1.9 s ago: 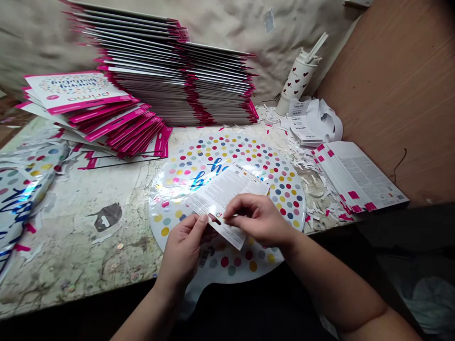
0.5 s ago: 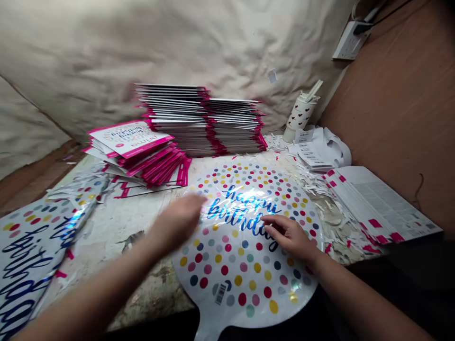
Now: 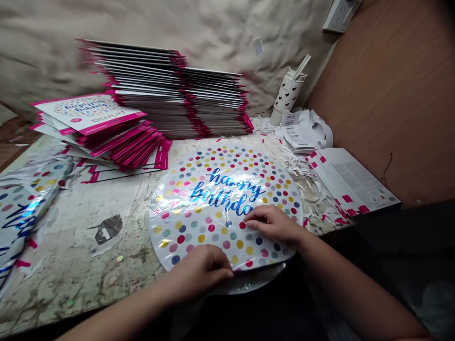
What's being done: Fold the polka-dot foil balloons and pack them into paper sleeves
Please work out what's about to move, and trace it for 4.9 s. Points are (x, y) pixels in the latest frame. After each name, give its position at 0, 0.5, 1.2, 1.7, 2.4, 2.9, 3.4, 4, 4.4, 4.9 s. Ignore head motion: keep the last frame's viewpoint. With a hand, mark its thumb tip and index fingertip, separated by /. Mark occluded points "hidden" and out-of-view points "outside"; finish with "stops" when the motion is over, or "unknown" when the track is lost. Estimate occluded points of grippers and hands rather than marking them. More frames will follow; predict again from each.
polka-dot birthday foil balloon: (226, 201) (227, 202) (225, 200) (224, 177) (219, 184) (211, 186) (186, 179) (190, 176) (221, 121) (207, 221)
left hand: (229, 274)/(228, 279) (208, 255)/(215, 252) (186, 256)/(206, 243) (174, 193)/(171, 187) (212, 219)/(207, 196) (245, 221)/(232, 195) (199, 241)/(208, 235) (176, 226)/(174, 209) (165, 210)/(162, 192) (226, 216)/(236, 200)
right hand: (249, 222)/(244, 222) (233, 246)/(235, 254) (283, 242)/(267, 218) (278, 175)/(282, 184) (229, 210)/(234, 187) unknown

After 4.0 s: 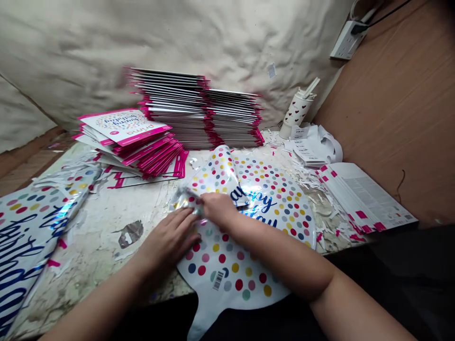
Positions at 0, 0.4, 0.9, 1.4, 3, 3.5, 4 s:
polka-dot birthday foil balloon: (211, 185) (252, 139) (222, 231) (223, 235) (225, 233) (219, 228) (222, 223)
left hand: (195, 233)/(193, 216) (185, 216)/(181, 198) (242, 225)/(251, 210) (246, 228)/(244, 199) (255, 223)/(255, 203) (243, 224)/(241, 204) (243, 266)/(245, 233)
right hand: (208, 198)/(206, 198) (278, 175)/(266, 168) (262, 260)/(247, 262) (255, 198)/(249, 198) (272, 246)/(263, 248) (263, 206)/(269, 217) (261, 201)/(258, 194)

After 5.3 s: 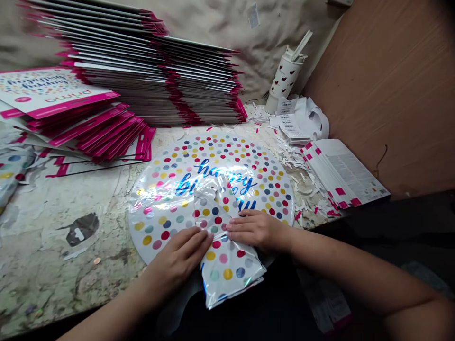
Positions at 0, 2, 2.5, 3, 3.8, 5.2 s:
polka-dot birthday foil balloon: (226, 248) hidden (249, 178) (255, 179) (254, 213) (250, 208)
white and pink paper sleeve: (345, 171) (236, 205) (239, 216) (222, 228) (194, 248) (192, 238)
right hand: (239, 241)/(228, 240) (224, 244)/(224, 202) (249, 180)/(250, 177) (261, 178)/(261, 173) (262, 213)/(273, 210) (254, 207)/(256, 203)

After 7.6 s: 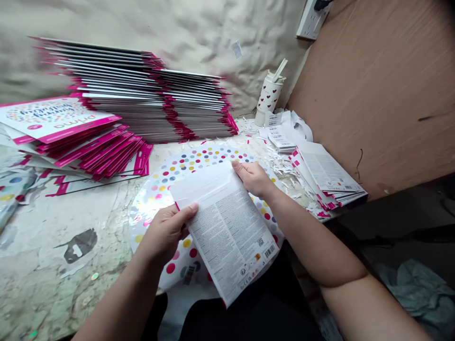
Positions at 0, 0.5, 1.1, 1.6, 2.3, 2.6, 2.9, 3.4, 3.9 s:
white and pink paper sleeve: (226, 230) (224, 231) (228, 236) (234, 242) (211, 224) (203, 222) (203, 220) (204, 209) (197, 207)
left hand: (199, 206)/(202, 210) (209, 225)/(202, 242) (214, 225)/(213, 243) (215, 228)/(213, 243) (197, 229)/(198, 237) (174, 239)/(160, 214) (201, 277)/(210, 256) (197, 249)/(190, 242) (193, 235)/(192, 236)
right hand: (232, 163)/(233, 180) (210, 216)/(211, 219) (219, 217)/(217, 219) (224, 222)/(223, 226) (276, 214)/(266, 193) (220, 226)/(202, 219) (231, 255)/(226, 250) (225, 244)/(208, 233) (208, 245)/(202, 234)

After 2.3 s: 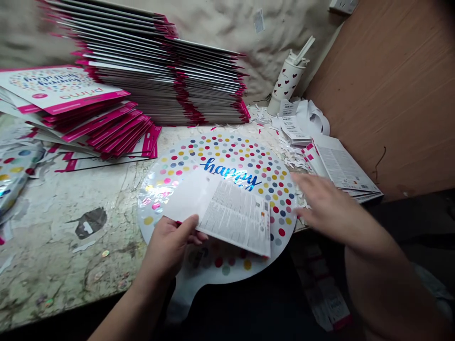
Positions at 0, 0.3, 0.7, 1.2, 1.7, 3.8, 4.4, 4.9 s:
white and pink paper sleeve: (220, 211) (213, 209) (211, 207) (213, 197) (207, 193) hidden (59, 87) (59, 87)
polka-dot birthday foil balloon: (220, 188) (220, 188) (220, 188) (220, 188) (220, 188) (220, 188) (220, 188) (218, 200)
left hand: (208, 215)/(208, 223) (185, 223)/(172, 197) (209, 261)/(218, 242) (206, 235)/(199, 228) (203, 221)/(202, 222) unknown
right hand: (290, 206)/(281, 184) (231, 214)/(214, 206) (239, 243)/(234, 238) (233, 231)/(216, 220) (218, 232)/(212, 221) (287, 205)/(272, 190) (254, 269)/(230, 250) (247, 276)/(232, 255)

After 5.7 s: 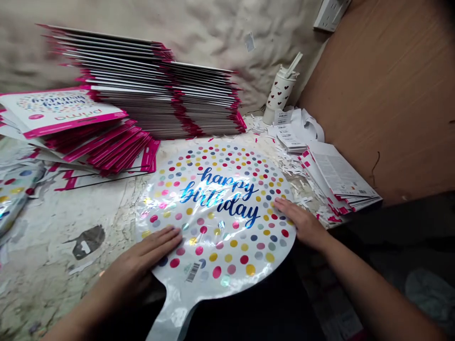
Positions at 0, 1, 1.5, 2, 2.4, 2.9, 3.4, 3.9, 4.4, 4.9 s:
polka-dot birthday foil balloon: (217, 204) (208, 184) (204, 188) (187, 184) (188, 186) (193, 179) (213, 199) (206, 209) (204, 211) (203, 231)
left hand: (153, 263)/(180, 240) (190, 226)/(190, 205) (245, 219)/(231, 193) (218, 247)/(225, 238) (135, 236)/(154, 223) (174, 248)/(174, 222) (190, 224)/(205, 228) (202, 245)/(203, 247) (203, 247)/(202, 236) (215, 236)/(222, 222)
right hand: (285, 225)/(273, 207) (219, 221)/(221, 192) (264, 176)/(275, 165) (177, 232)/(152, 213) (173, 229)/(161, 215) (185, 182)/(183, 184) (211, 228)/(204, 223) (251, 194)/(240, 179) (238, 235)/(223, 216) (238, 233)/(227, 232)

